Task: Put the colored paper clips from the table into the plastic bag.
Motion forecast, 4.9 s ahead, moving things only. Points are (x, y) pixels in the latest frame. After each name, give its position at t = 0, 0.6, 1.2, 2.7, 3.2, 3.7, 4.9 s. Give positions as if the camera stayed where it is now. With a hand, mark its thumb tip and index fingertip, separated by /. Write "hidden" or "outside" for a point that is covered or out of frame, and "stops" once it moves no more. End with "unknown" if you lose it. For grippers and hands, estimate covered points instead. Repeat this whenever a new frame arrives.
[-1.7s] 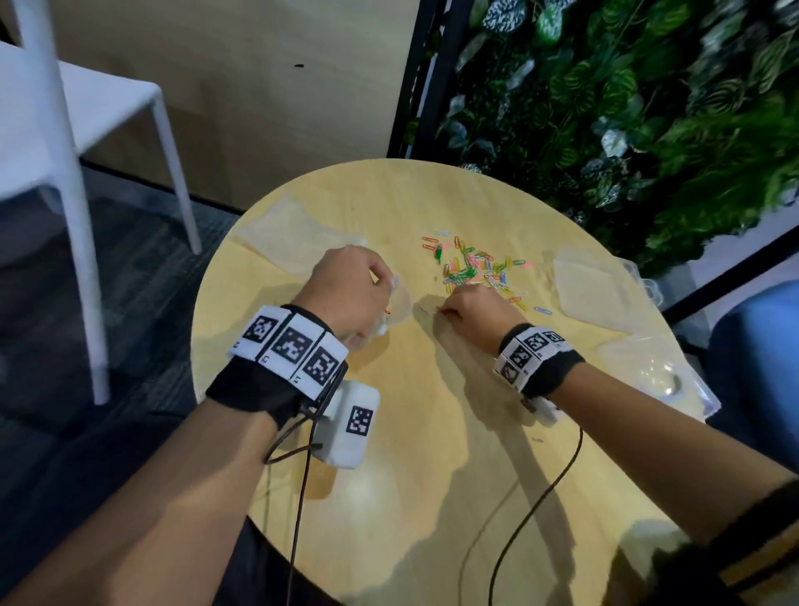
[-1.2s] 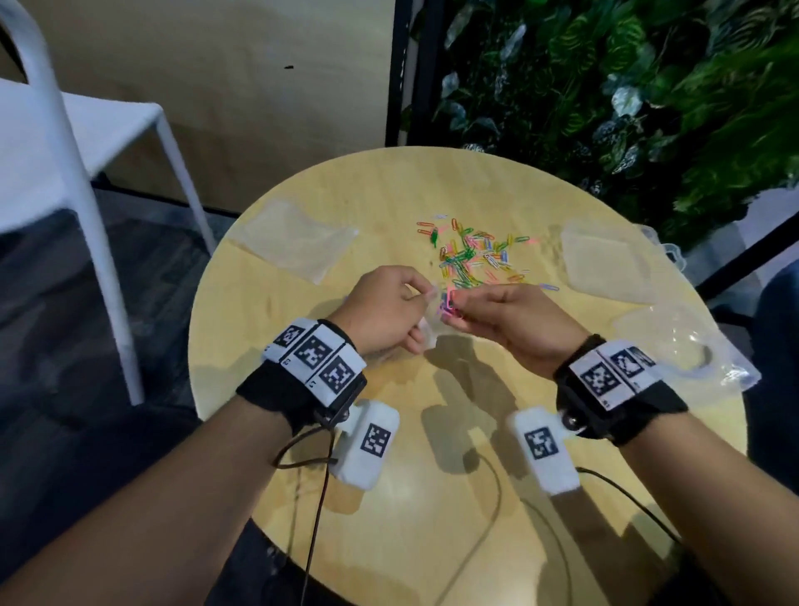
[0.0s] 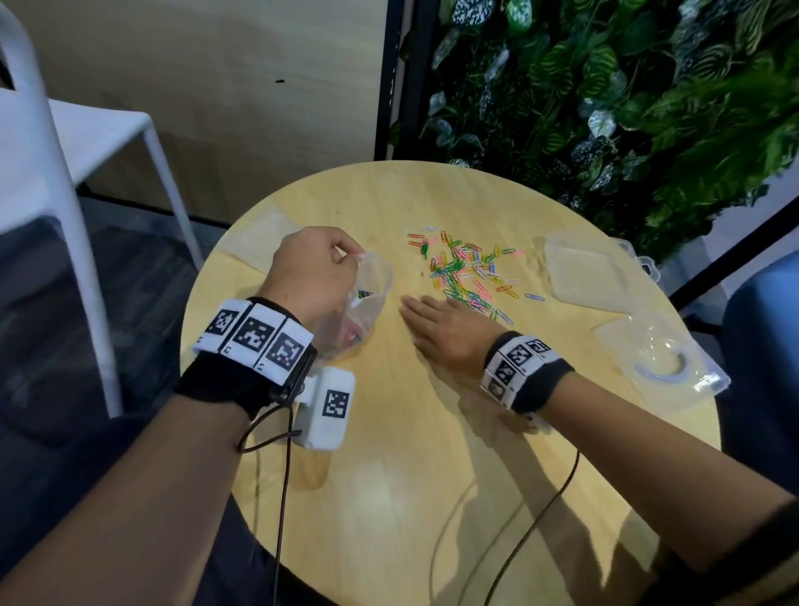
clear zip bag for paper clips: (356, 307) (383, 315) (422, 362) (414, 345) (418, 347) (429, 362) (404, 324)
left hand: (355, 253)/(367, 259) (389, 275)/(396, 284) (445, 308)/(449, 308) (425, 297)/(431, 300) (434, 305)/(439, 307) (451, 318)/(454, 322) (400, 282)/(410, 285)
right hand: (418, 339)/(404, 307) (500, 330)/(493, 330) (462, 315)/(461, 316) (502, 339)/(488, 340) (506, 308)/(499, 304) (461, 338)/(455, 334) (454, 282)/(449, 278)

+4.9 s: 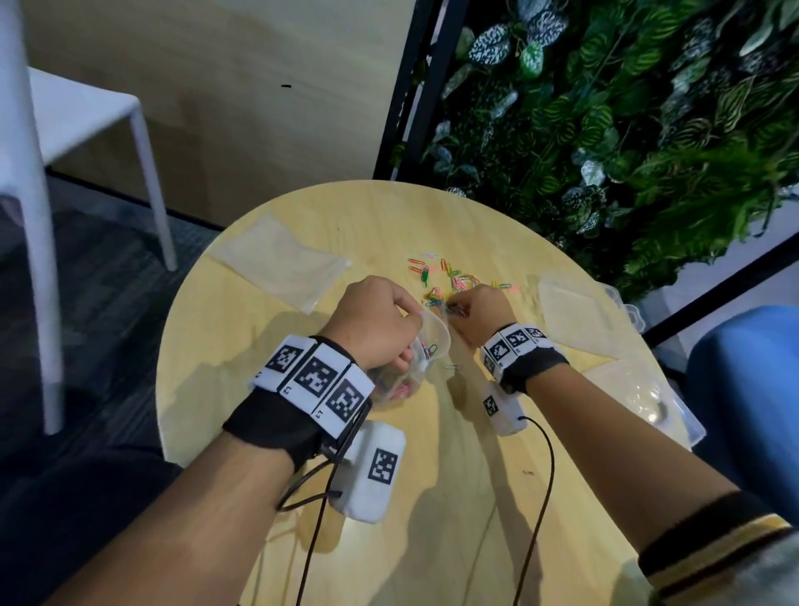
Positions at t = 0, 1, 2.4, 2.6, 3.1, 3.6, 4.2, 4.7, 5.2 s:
clear zip bag for paper clips: (413, 359) (413, 375) (393, 338) (397, 339) (414, 340) (402, 364) (403, 371) (382, 334) (378, 318)
colored paper clips: (449, 281) (449, 281) (438, 285) (440, 293) (470, 316) (445, 327) (471, 292) (471, 292) (465, 315)
left hand: (413, 314)/(423, 318) (437, 318)/(441, 329) (401, 276)/(406, 284) (405, 277)/(410, 285) (418, 296)/(421, 308) (418, 302)/(424, 310) (429, 303)/(433, 310) (378, 268)/(388, 275) (375, 265)/(382, 272)
right hand: (454, 314)/(449, 309) (444, 345)/(430, 337) (462, 290)/(458, 285) (471, 309)/(456, 310) (476, 300)/(468, 294) (447, 326)/(424, 317) (435, 344)/(423, 325) (451, 255)/(441, 256) (397, 261)/(407, 262)

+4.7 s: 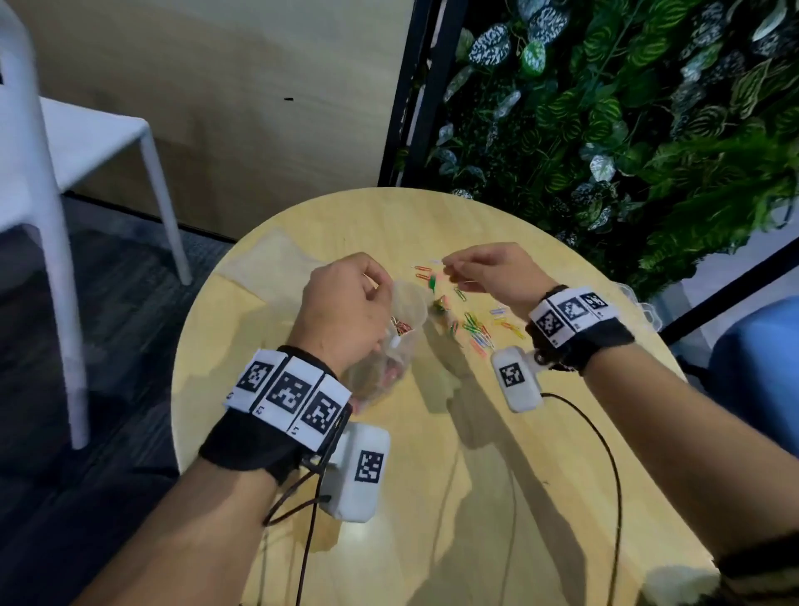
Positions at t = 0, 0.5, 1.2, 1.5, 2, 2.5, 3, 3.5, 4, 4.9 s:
clear zip bag for paper clips: (388, 350) (385, 333) (408, 357) (450, 379) (449, 398) (437, 402) (403, 369) (396, 362) (410, 368) (412, 380)
colored paper clips: (472, 322) (470, 334) (469, 342) (496, 352) (490, 343) (490, 343) (490, 343) (490, 343) (466, 352) (471, 355)
left hand: (382, 284)/(392, 290) (379, 280)/(386, 287) (414, 308)/(418, 317) (451, 348)/(453, 358) (461, 354)/(459, 356) (459, 347)/(461, 351) (410, 304)/(415, 310) (407, 297)/(409, 303) (416, 313)/(420, 317) (420, 319)/(437, 334)
right hand: (456, 265)/(447, 266) (403, 270)/(414, 270) (486, 318)/(483, 317) (529, 349)/(517, 348) (469, 390)/(460, 365) (478, 375)/(462, 370) (516, 349)/(537, 342) (453, 302)/(455, 295) (500, 351)/(481, 358) (450, 338)/(438, 329)

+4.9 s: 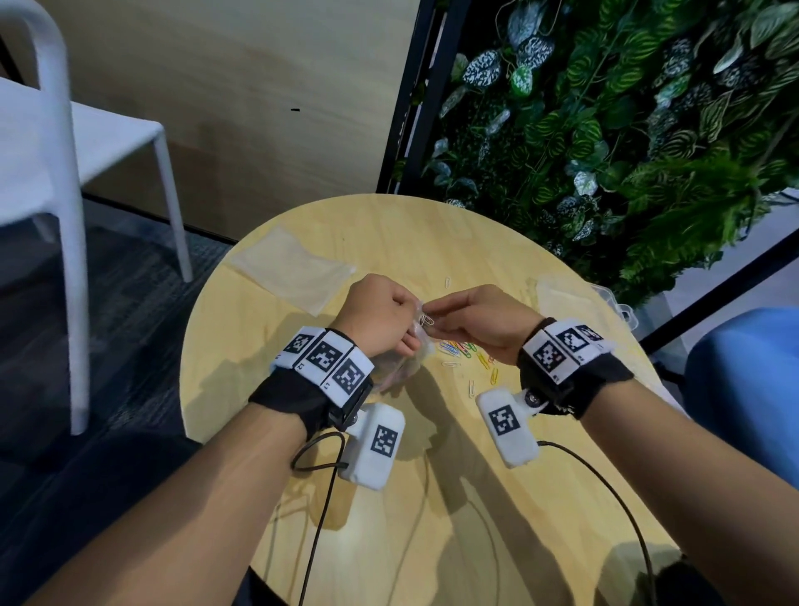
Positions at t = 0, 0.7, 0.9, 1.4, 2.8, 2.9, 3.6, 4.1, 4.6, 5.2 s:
clear zip bag for paper clips: (402, 359) (395, 339) (399, 345) (406, 352) (403, 362) (402, 360) (390, 335) (391, 339) (397, 344) (403, 367)
colored paper clips: (464, 350) (464, 350) (452, 341) hidden (462, 370) (462, 370) (462, 370) (465, 379) (467, 388) (469, 388)
left hand: (411, 305)/(426, 317) (397, 284)/(410, 294) (402, 287)/(415, 298) (404, 296)/(417, 304) (422, 299)/(430, 304) (417, 298)/(426, 304) (379, 281)/(396, 292) (380, 286)/(397, 297) (385, 297)/(403, 309) (409, 312)/(420, 331)
right hand: (438, 324)/(427, 316) (442, 298)/(443, 279) (465, 322)/(470, 314) (452, 362)/(439, 360) (443, 334)/(424, 321) (435, 333)/(422, 324) (460, 327)/(474, 321) (446, 377)/(442, 351) (483, 379)/(470, 378) (428, 332)/(422, 334)

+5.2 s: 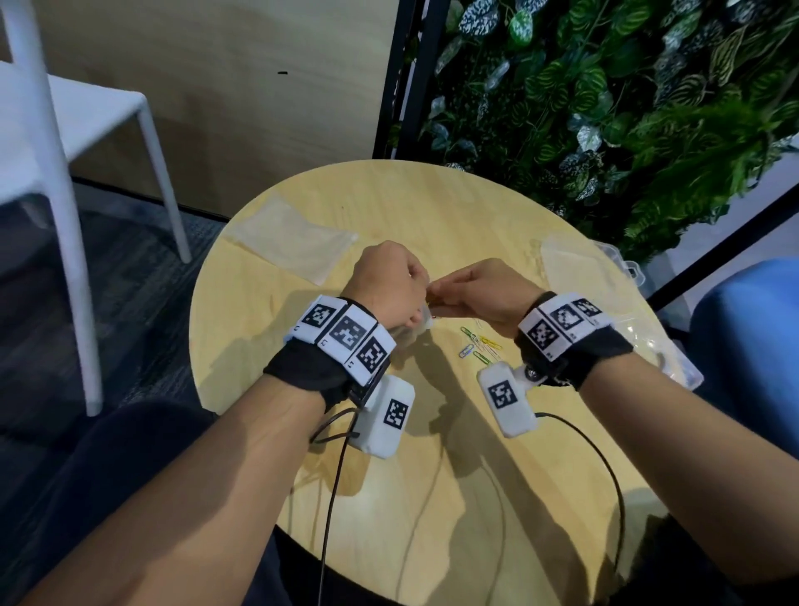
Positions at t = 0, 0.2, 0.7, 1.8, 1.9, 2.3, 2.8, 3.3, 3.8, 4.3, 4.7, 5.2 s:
clear zip bag for paper clips: (412, 329) (408, 323) (415, 309) (421, 316) (421, 316) (409, 326) (414, 314) (409, 318) stops
colored paper clips: (479, 346) (479, 346) (472, 344) (491, 320) (495, 311) (429, 299) (429, 308) (425, 310) (407, 324) stops
left hand: (415, 274)/(427, 292) (413, 268)/(424, 285) (400, 261)/(415, 280) (411, 270)/(424, 285) (410, 269)/(424, 284) (417, 270)/(426, 287) (412, 263)/(421, 276) (404, 265)/(418, 277) (401, 268)/(414, 277) (399, 268)/(413, 280) (401, 270)/(415, 283) (406, 273)/(421, 286)
right hand: (435, 294)/(429, 296) (429, 303)/(424, 300) (473, 319)/(483, 305) (493, 315)/(496, 317) (496, 295)/(492, 295) (436, 299)/(426, 297) (472, 286)/(456, 288) (477, 376)/(443, 353) (497, 400)/(485, 395) (497, 393)/(495, 398) (507, 359)/(516, 364) (512, 358)/(511, 358)

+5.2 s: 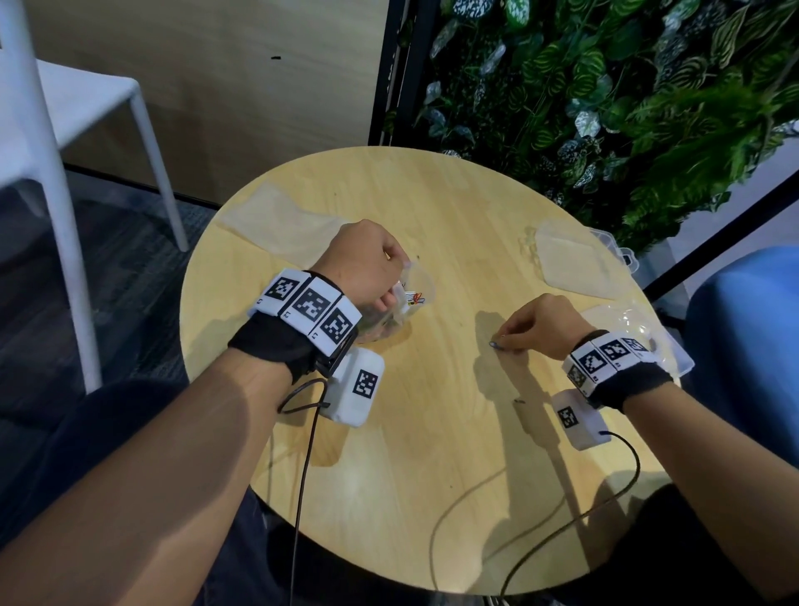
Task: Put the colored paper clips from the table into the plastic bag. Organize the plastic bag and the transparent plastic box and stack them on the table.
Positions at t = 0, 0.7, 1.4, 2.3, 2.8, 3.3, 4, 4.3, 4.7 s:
clear zip bag for paper clips: (398, 305) (397, 307) (390, 306) (392, 293) (364, 304) (395, 304) stops
empty clear plastic bag: (277, 222) (277, 222) (277, 222) (277, 222) (277, 222) (288, 212) (494, 244) (536, 298) (526, 334)
transparent plastic box: (578, 260) (578, 260) (578, 260) (578, 260) (578, 260) (575, 247) (500, 310) (513, 338) (513, 345)
colored paper clips: (397, 310) (396, 312) (388, 318) (386, 309) (356, 317) (390, 309) stops
left hand: (393, 257)/(408, 270) (393, 258)/(409, 270) (403, 244)/(412, 251) (386, 239)/(388, 247) (330, 253)/(337, 257) (325, 257)/(309, 230) (456, 261)/(454, 265) (496, 315)/(489, 322) (489, 305)/(502, 302)
right hand: (501, 343)/(500, 343) (471, 300)/(473, 306) (419, 300)/(411, 290) (419, 254)/(419, 254) (429, 292)/(424, 296) (551, 285)/(563, 259) (474, 346)/(472, 353) (527, 336)/(541, 291) (592, 285)/(587, 289)

